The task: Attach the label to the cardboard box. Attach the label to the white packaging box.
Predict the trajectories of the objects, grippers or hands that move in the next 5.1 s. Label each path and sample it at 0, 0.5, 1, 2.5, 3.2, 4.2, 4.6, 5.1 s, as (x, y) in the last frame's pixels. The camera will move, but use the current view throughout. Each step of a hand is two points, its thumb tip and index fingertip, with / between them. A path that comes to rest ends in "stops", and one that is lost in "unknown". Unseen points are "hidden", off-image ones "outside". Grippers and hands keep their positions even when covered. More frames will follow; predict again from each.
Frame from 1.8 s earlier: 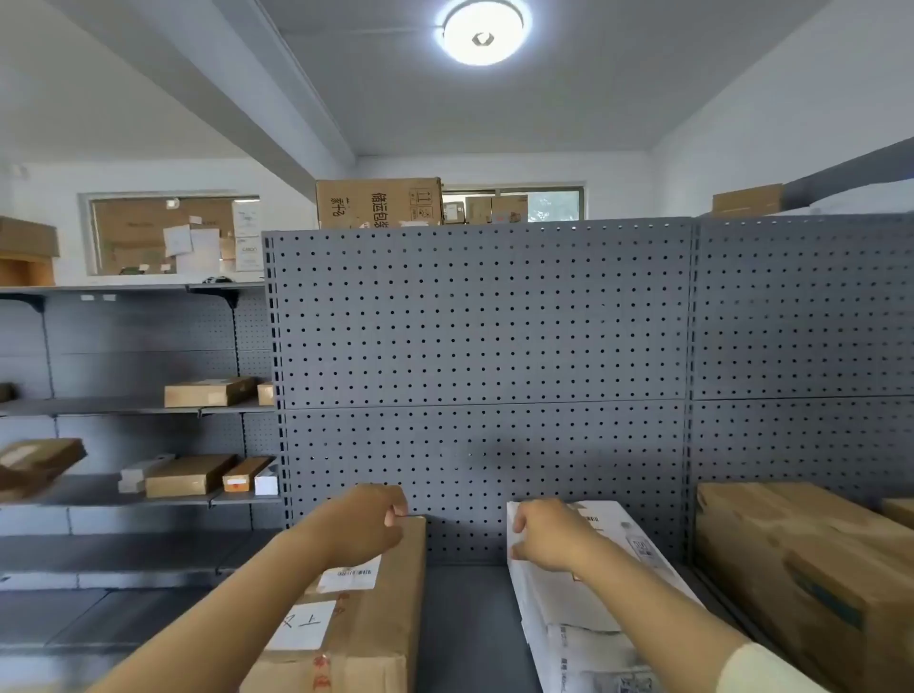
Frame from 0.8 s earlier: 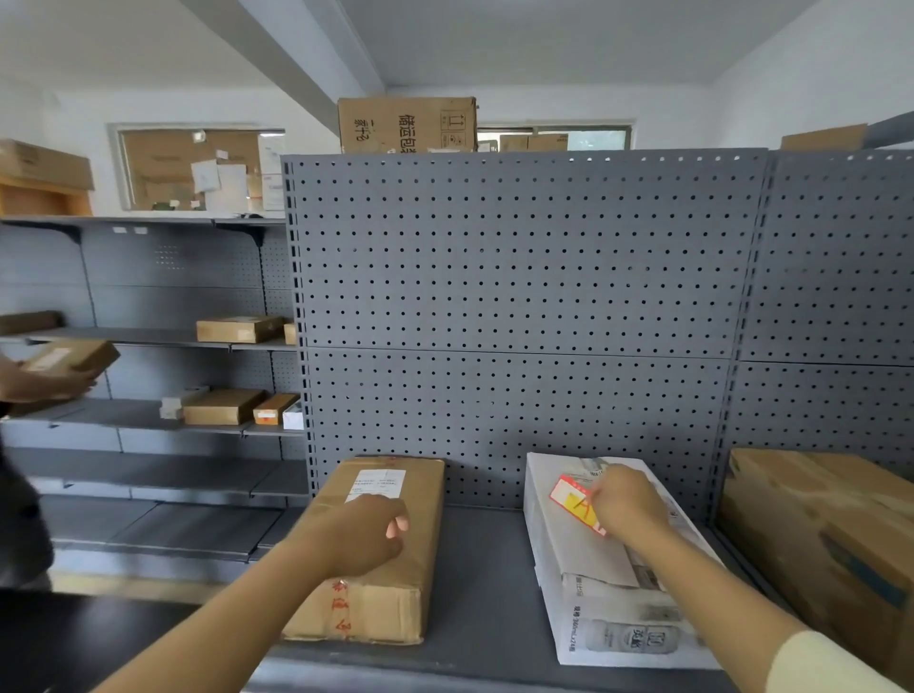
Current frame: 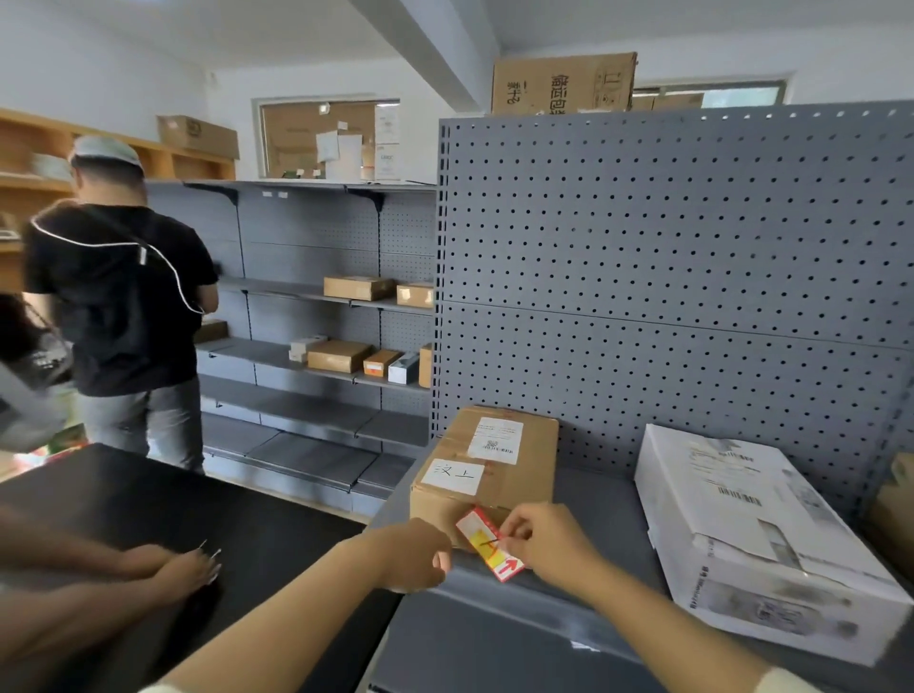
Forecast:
red and yellow label marked A: (490, 543) (479, 556) (473, 573) (465, 569) stops
left hand: (442, 564)/(453, 561) (442, 584)/(467, 563) (416, 588)/(428, 584) (739, 585)/(738, 599) outside unknown
right hand: (504, 544)/(501, 541) (488, 549)/(484, 547) (485, 557)/(482, 558) (853, 647)/(827, 644) outside unknown

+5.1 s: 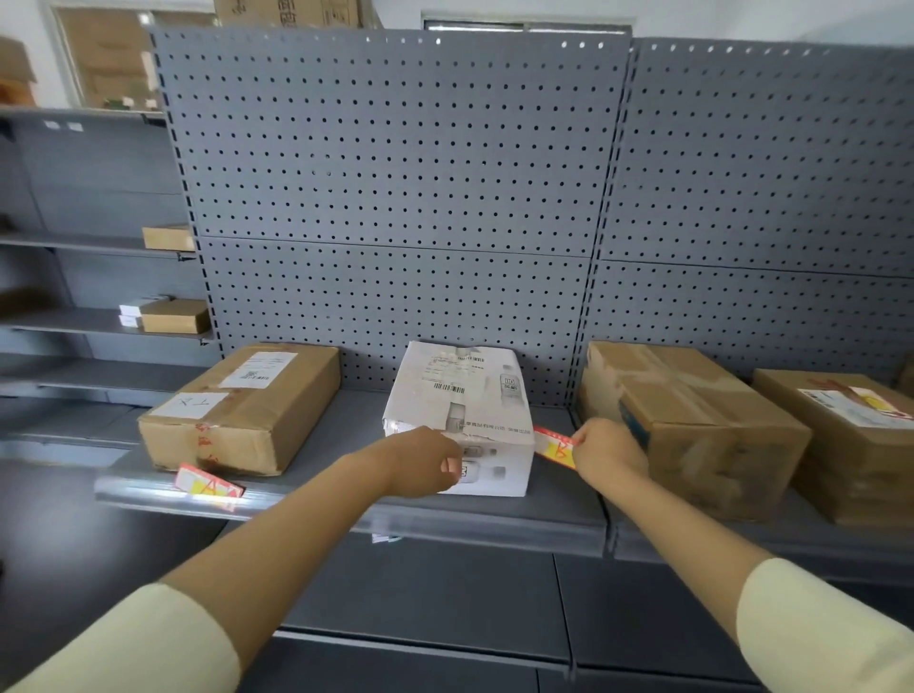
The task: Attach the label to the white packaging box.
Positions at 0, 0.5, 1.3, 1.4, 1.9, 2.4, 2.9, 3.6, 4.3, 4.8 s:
red and yellow label marked B: (556, 447) (516, 492) (456, 505) (456, 504) (458, 502) (454, 508) (461, 503) (450, 513) (478, 514) (456, 516)
left hand: (452, 472)/(453, 480) (412, 521)/(421, 523) (404, 524)/(426, 499) (401, 527)/(421, 497) (382, 522)/(400, 493) (392, 531)/(417, 504) (399, 524)/(415, 500) (401, 526)/(420, 497) (456, 509)/(475, 485) (656, 494)/(659, 485)
right hand: (590, 452)/(577, 455) (554, 492)/(537, 495) (489, 487)/(477, 491) (489, 486)/(477, 491) (486, 482)/(477, 486) (480, 488)/(473, 491) (487, 486)/(477, 488) (469, 486)/(460, 491) (501, 497)/(493, 483) (688, 538)/(685, 525)

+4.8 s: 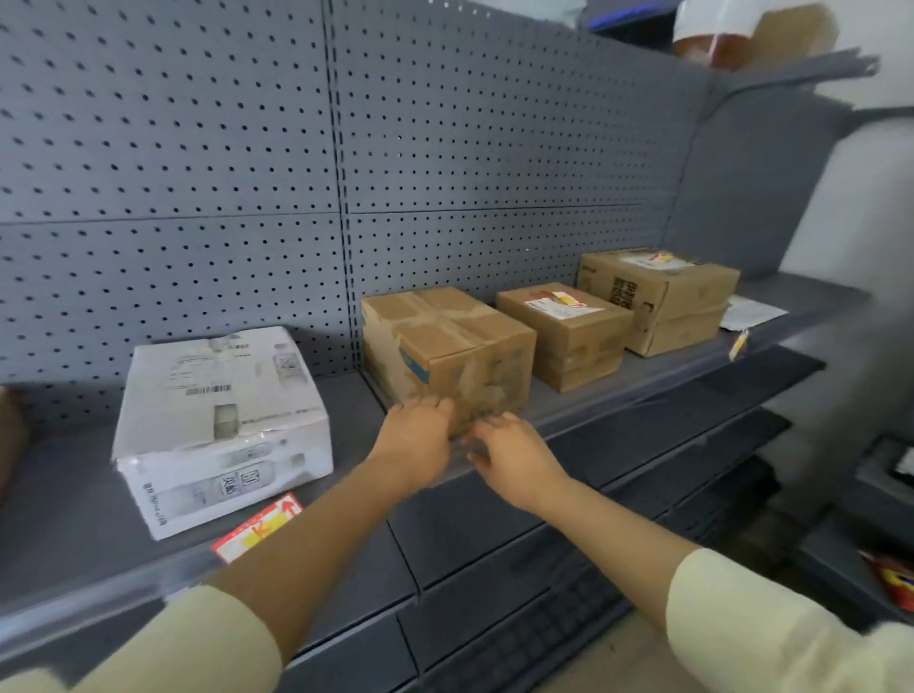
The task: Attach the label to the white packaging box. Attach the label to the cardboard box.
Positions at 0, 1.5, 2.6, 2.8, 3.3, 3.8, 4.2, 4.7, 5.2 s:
red and yellow label marked C: (566, 299) (589, 291) (582, 294) (593, 287) (591, 287) (543, 327) (517, 390) (503, 414) (496, 430)
left hand: (442, 423)/(444, 414) (574, 283)/(576, 284) (568, 288)/(575, 289) (581, 276)/(587, 282) (572, 278)/(585, 279) (519, 329)/(524, 316) (483, 396)/(488, 382) (472, 418)/(479, 412) (462, 433)/(469, 429)
right hand: (473, 449)/(469, 438) (631, 294)/(624, 297) (619, 293)/(611, 294) (621, 290)/(614, 293) (616, 299)/(606, 303) (566, 327)/(560, 333) (540, 369)/(535, 379) (538, 409)/(533, 416) (526, 430)/(510, 430)

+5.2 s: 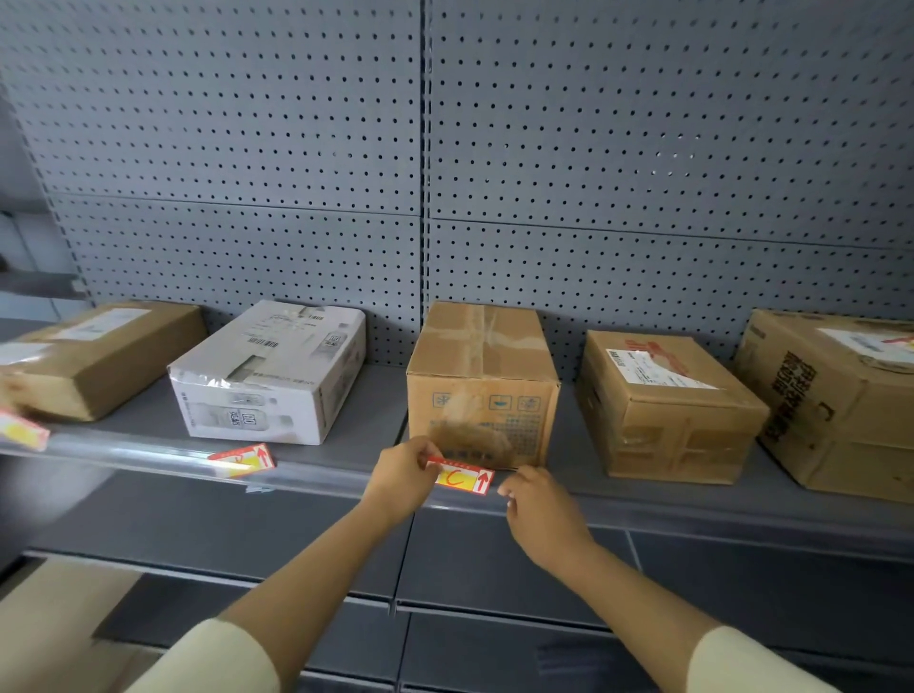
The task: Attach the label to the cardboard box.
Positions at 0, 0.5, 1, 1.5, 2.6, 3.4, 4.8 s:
red and yellow label marked C: (460, 476) (474, 494) (481, 500) (477, 503) (485, 489) stops
left hand: (433, 463)/(440, 462) (447, 475)/(456, 477) (442, 531)/(450, 514) (422, 531)/(442, 509) (468, 466)/(470, 465) (701, 536)/(720, 529) outside
right hand: (515, 496)/(500, 487) (510, 506)/(503, 501) (507, 505)/(502, 501) (508, 503)/(501, 497) (545, 491)/(535, 483) (814, 561)/(794, 548) outside

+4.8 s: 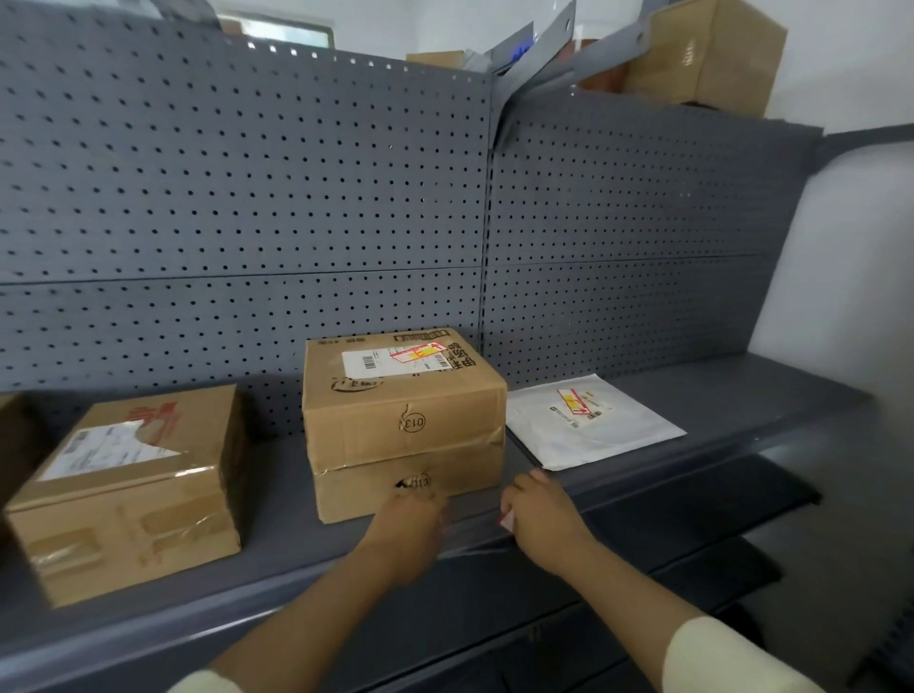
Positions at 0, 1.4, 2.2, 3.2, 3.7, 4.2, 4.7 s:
red and yellow label marked D: (508, 522) (386, 518) (121, 627) (107, 618) (116, 627) (110, 640) (149, 626)
left hand: (427, 518)/(434, 509) (326, 531)/(330, 530) (51, 659)/(83, 634) (71, 667)/(117, 607) (64, 666)/(110, 614) (64, 661)/(109, 616) (158, 571)/(186, 539)
right hand: (515, 513)/(507, 501) (406, 489)/(399, 493) (184, 570)/(177, 576) (167, 571)/(163, 580) (164, 575)/(160, 582) (174, 586)/(158, 585) (236, 559)/(236, 542)

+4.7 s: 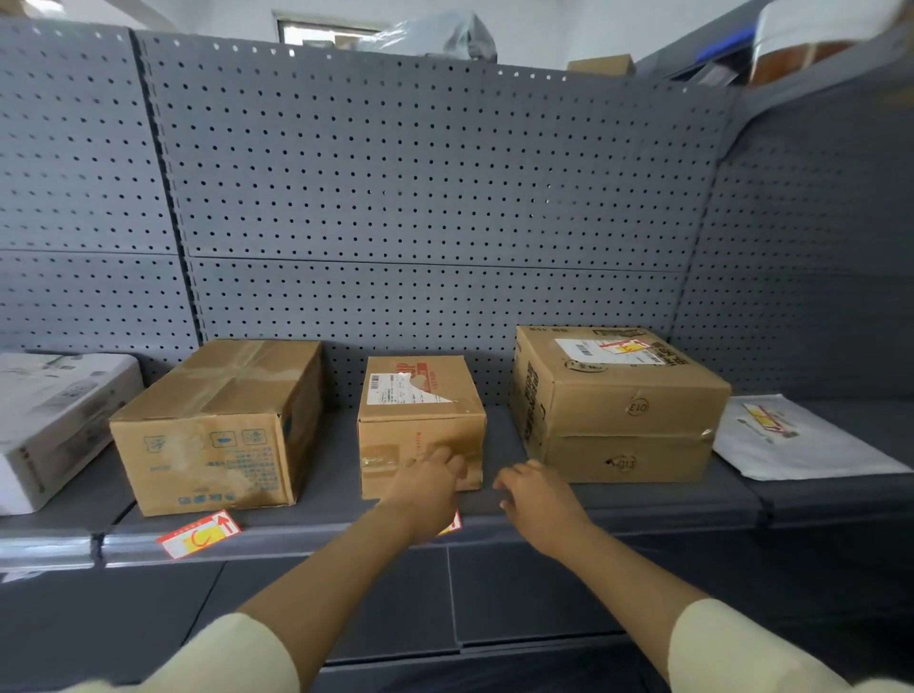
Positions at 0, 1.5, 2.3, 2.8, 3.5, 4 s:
red and yellow label marked E: (626, 346) (629, 344) (621, 345) (631, 345) (652, 457) (639, 500)
left hand: (452, 485)/(463, 467) (584, 344)/(585, 333) (579, 332)/(582, 323) (595, 335)/(597, 330) (608, 453)/(606, 436) (600, 523)/(596, 492)
right hand: (501, 490)/(495, 478) (656, 343)/(644, 335) (624, 349)/(618, 339) (639, 333)/(633, 332) (658, 449)/(650, 444) (647, 488)/(639, 488)

